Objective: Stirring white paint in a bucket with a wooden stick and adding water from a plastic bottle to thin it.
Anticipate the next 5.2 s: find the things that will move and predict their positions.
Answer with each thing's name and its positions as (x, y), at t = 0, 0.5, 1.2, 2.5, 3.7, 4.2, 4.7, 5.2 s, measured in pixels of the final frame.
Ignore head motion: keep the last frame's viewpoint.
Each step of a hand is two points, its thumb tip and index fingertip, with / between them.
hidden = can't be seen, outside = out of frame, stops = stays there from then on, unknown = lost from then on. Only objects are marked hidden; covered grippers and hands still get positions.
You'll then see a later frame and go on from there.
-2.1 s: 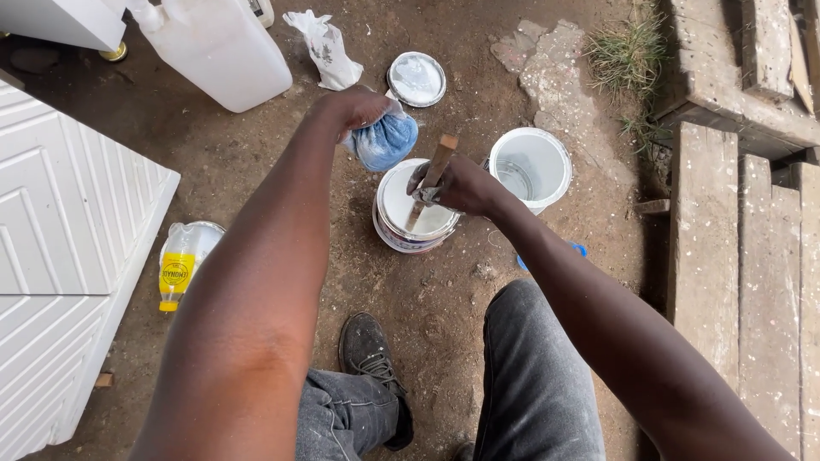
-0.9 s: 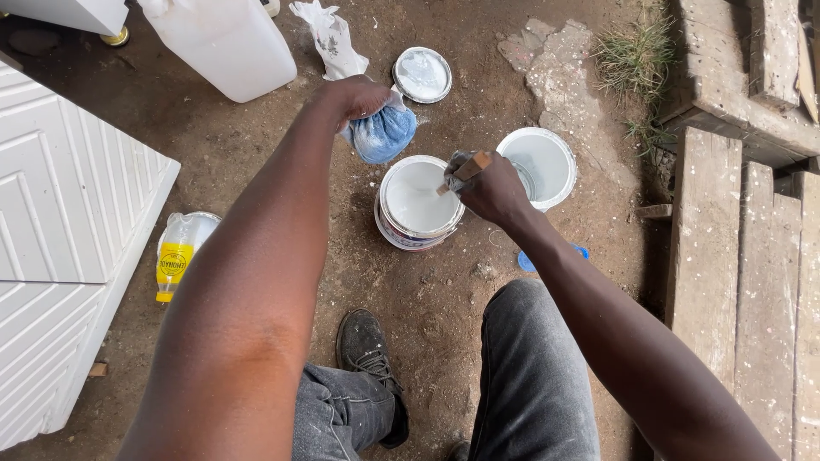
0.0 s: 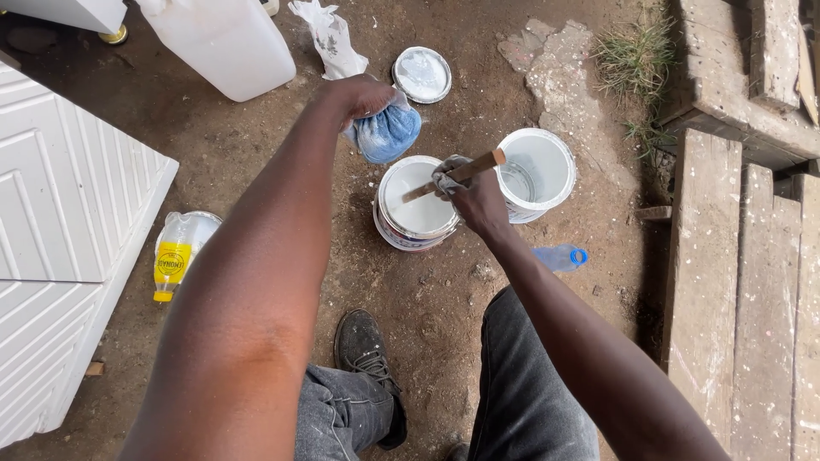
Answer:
wooden stirring stick: (452, 177) (453, 171) (463, 173) (472, 174) (492, 204) stops
clear plastic bottle with blue neck: (556, 259) (556, 259) (556, 259) (556, 259) (556, 259) (556, 259) (568, 249) (569, 182)
left hand: (402, 100)/(394, 112) (403, 100)/(400, 118) (400, 100)/(392, 111) (402, 99)/(393, 111) (395, 101)/(385, 113) (397, 98)/(371, 94) (392, 103)/(382, 115) (412, 105)/(399, 115)
right hand: (439, 178)/(435, 181) (437, 175)/(432, 173) (454, 180)/(449, 191) (459, 180)/(454, 180) (522, 230)/(514, 214) (560, 298)/(591, 284) (566, 250)/(559, 239) (571, 195)/(574, 169)

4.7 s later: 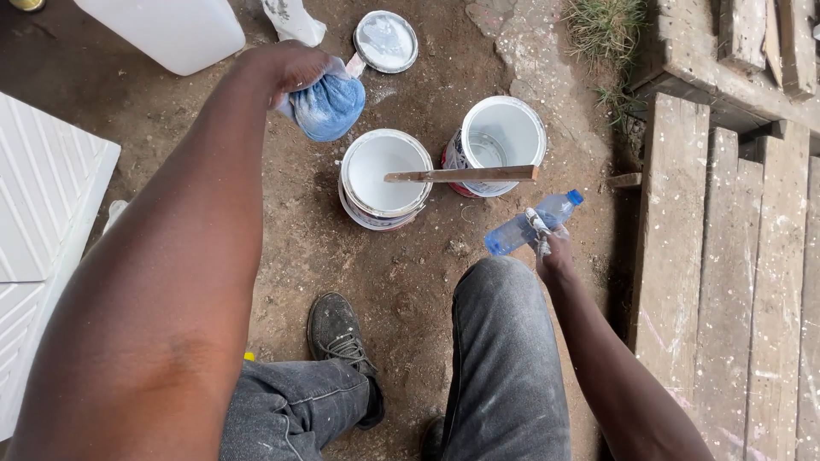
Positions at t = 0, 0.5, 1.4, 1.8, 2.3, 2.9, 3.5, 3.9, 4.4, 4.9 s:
blue straining cloth bundle: (327, 106) (346, 106) (363, 126) (385, 134) (386, 134) (391, 134) (396, 135) (394, 134) (386, 122) (387, 121)
clear plastic bottle with blue neck: (533, 223) (530, 147) (449, 129) (459, 116) (457, 104) (476, 64) (485, 46) (478, 41) (587, 210) hidden
left hand: (347, 72)/(337, 87) (368, 73)/(357, 86) (377, 106)/(364, 109) (398, 121)/(397, 113) (383, 119)/(388, 119) (385, 123)/(400, 109) (383, 124)/(402, 113) (381, 124)/(401, 110) (382, 104)/(402, 77) (382, 97)/(392, 88)
right hand: (539, 223)/(532, 212) (541, 165)/(543, 138) (488, 138)/(460, 105) (496, 125)/(492, 115) (488, 120)/(473, 95) (493, 67)/(490, 74) (487, 59)/(490, 56) (473, 63)/(471, 55) (583, 191)/(607, 194) (496, 236)/(497, 229)

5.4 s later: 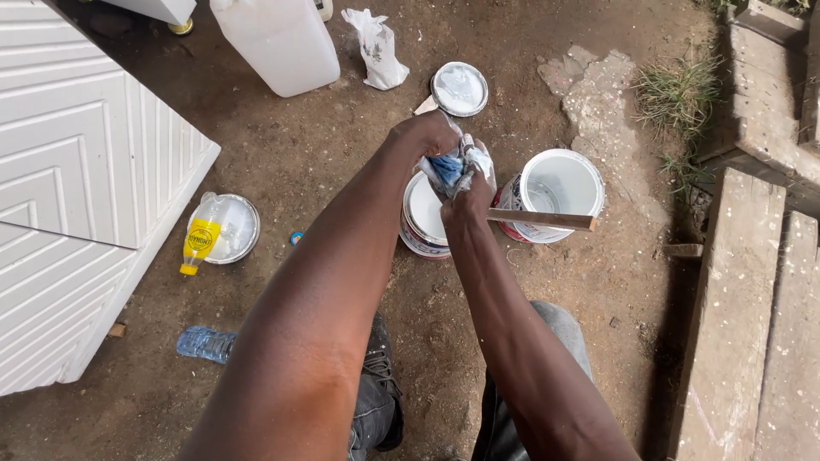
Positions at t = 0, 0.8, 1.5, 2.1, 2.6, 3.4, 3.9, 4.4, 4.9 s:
blue straining cloth bundle: (446, 168) (451, 185) (461, 176) (461, 180) (462, 184) (434, 176) (428, 174) (428, 170) (431, 165)
left hand: (449, 142)/(445, 146) (455, 162)/(451, 166) (447, 145)/(443, 149) (450, 169)/(440, 170) (455, 170)/(453, 161) (423, 160)/(416, 157) (421, 153)/(411, 150) (420, 148)/(412, 144) (424, 142)/(415, 140)
right hand: (468, 154)/(473, 158) (461, 166)/(459, 178) (480, 155)/(459, 158) (461, 171)/(469, 180) (465, 189)/(478, 182) (474, 156)/(474, 154) (468, 182)/(472, 167) (444, 203)/(450, 168) (516, 241)/(495, 232)

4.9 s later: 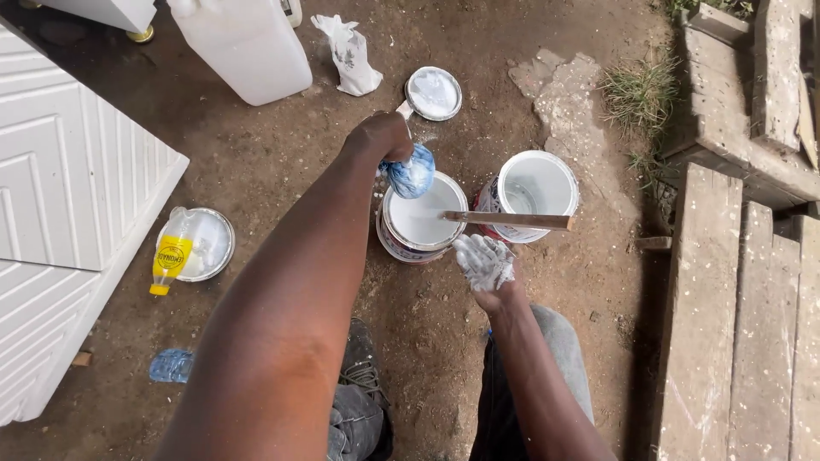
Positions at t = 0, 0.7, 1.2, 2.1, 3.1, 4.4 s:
wooden stirring stick: (506, 219) (477, 201) (479, 190) (472, 182) stops
left hand: (402, 148)/(393, 146) (401, 132)/(391, 130) (403, 131)/(391, 130) (401, 129)/(394, 126) (402, 133)/(394, 130) (402, 136)/(394, 132)
right hand: (498, 243)/(476, 235) (466, 209)/(461, 208) (464, 196)/(460, 195) (462, 187)/(459, 186) (471, 180)/(472, 183) (462, 183)/(464, 186)

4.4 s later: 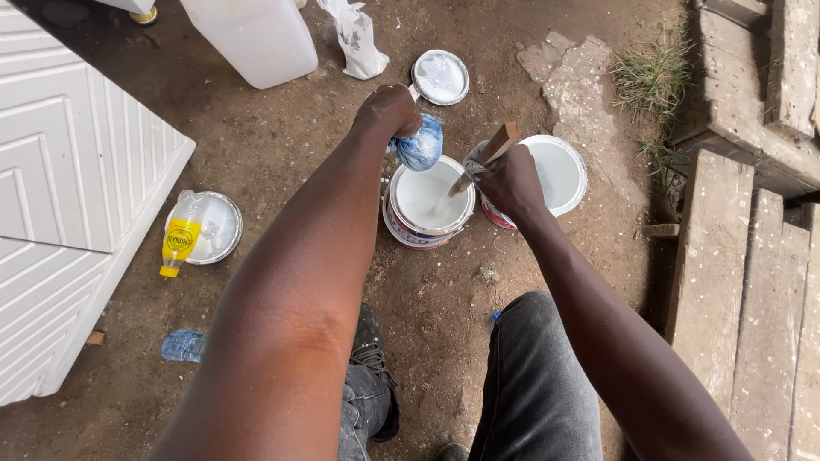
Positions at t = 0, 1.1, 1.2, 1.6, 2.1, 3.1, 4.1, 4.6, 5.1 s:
wooden stirring stick: (483, 160) (483, 160) (488, 164) (484, 165) (488, 167) (473, 164) (507, 213) (526, 226) (530, 222)
blue straining cloth bundle: (418, 142) (415, 142) (413, 142) (416, 150) (416, 151) (395, 52) (414, 64) (411, 71) (425, 78)
left hand: (409, 117)/(400, 114) (408, 118)/(396, 116) (407, 121)/(394, 118) (407, 129)/(397, 126) (406, 129)/(397, 127) (371, 65)/(367, 48) (377, 73)/(388, 79) (377, 85)/(396, 86) (403, 79)/(409, 69)
right hand: (469, 165)/(471, 168) (467, 165)/(464, 160) (473, 169)/(472, 173) (467, 168)/(463, 166) (467, 172)/(474, 168) (458, 168)/(457, 173) (485, 209)/(489, 195) (508, 217)/(514, 226) (524, 212)/(526, 219)

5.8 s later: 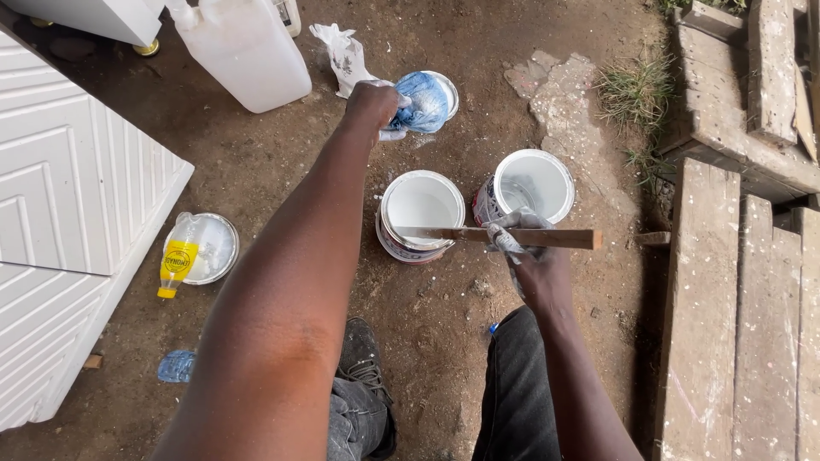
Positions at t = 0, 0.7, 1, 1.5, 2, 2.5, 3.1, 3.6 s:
wooden stirring stick: (500, 236) (505, 237) (489, 232) (517, 236) (634, 218) (596, 206) stops
blue straining cloth bundle: (420, 102) (423, 116) (426, 117) (426, 121) (428, 122) (521, 86) (484, 183) (443, 186)
left hand: (397, 104)/(405, 96) (414, 112)/(410, 106) (418, 114)/(415, 106) (417, 114)/(410, 106) (419, 119)/(417, 112) (502, 86)/(504, 70) (379, 191)/(380, 184) (387, 242)/(392, 244)
right hand: (493, 229)/(500, 228) (495, 236)/(497, 226) (487, 231)/(490, 221) (521, 224)/(525, 222) (652, 216)/(666, 219) (554, 178)/(536, 165) (523, 180)/(492, 165) (449, 180)/(467, 164)

